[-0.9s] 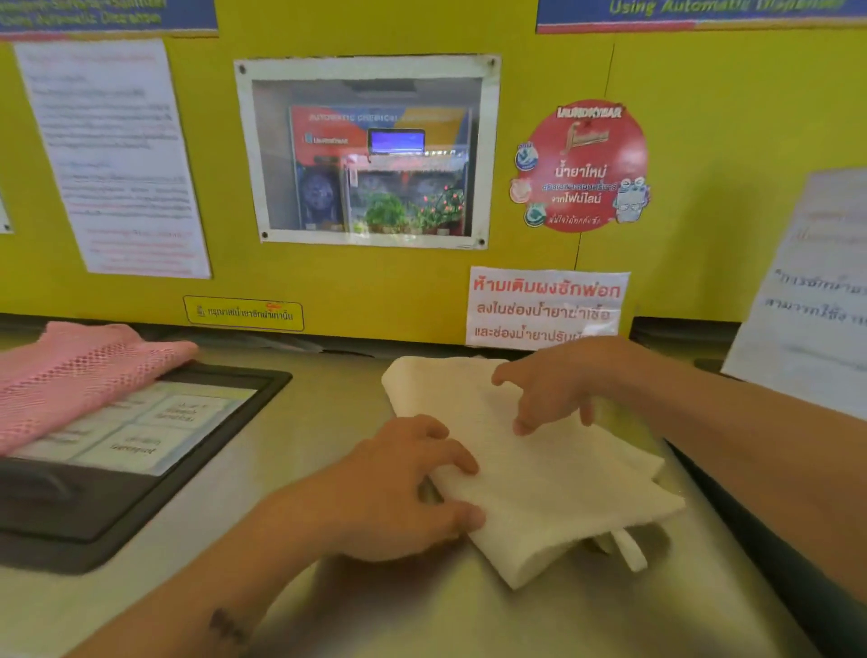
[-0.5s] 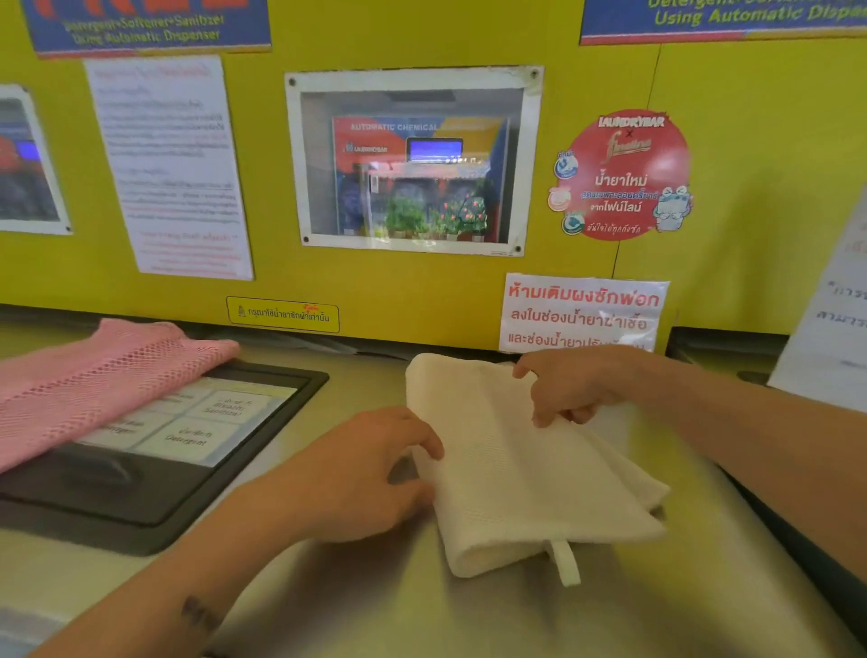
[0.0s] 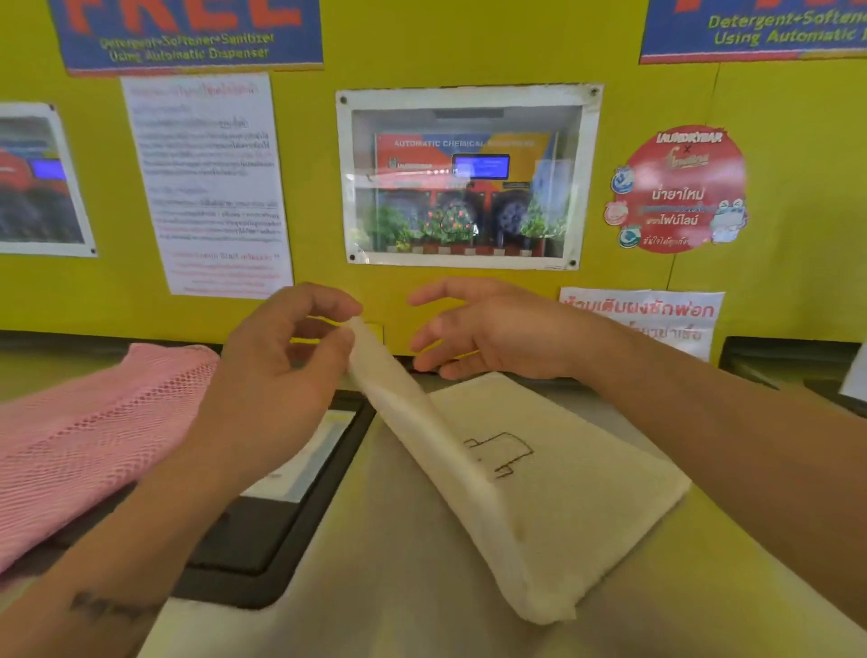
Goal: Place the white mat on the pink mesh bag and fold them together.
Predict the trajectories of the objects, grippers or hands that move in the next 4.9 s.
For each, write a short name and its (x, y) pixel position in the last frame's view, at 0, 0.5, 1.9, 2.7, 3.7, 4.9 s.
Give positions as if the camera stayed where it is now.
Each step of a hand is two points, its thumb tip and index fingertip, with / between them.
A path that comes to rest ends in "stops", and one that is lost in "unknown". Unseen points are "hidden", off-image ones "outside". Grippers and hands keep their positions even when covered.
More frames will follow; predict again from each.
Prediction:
white mesh laundry bag (mat): (522, 482) (430, 534) (47, 475) outside outside outside
pink mesh bag: (88, 437) (88, 437) (88, 437) (88, 437) outside outside
left hand: (356, 329)/(366, 314) (364, 454)/(373, 414) outside outside outside outside
right hand: (430, 339)/(408, 312) (440, 447)/(440, 409) (113, 327)/(113, 312) (25, 474)/(38, 429) outside (22, 534)/(34, 525)

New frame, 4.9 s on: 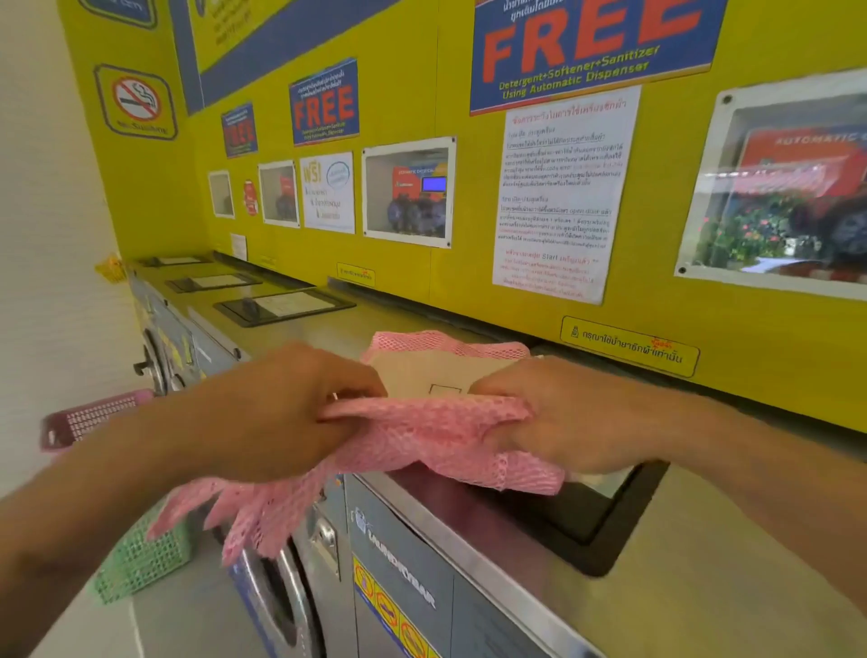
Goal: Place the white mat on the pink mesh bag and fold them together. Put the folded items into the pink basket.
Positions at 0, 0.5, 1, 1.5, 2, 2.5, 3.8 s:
white mesh laundry bag (mat): (433, 377) (543, 365) (525, 393) (505, 424) (431, 451) (426, 552) outside
pink mesh bag: (413, 437) (432, 358) (447, 371) (427, 370) (390, 387) (382, 458) outside
left hand: (367, 416)/(385, 412) (418, 290)/(429, 287) (448, 375)/(447, 351) (385, 322)/(393, 314) (359, 390)/(347, 361) (316, 460)/(333, 391) outside
right hand: (470, 432)/(479, 430) (479, 296)/(476, 286) (482, 346)/(483, 322) (465, 342)/(480, 323) (446, 389)/(436, 334) (438, 416)/(405, 365) outside

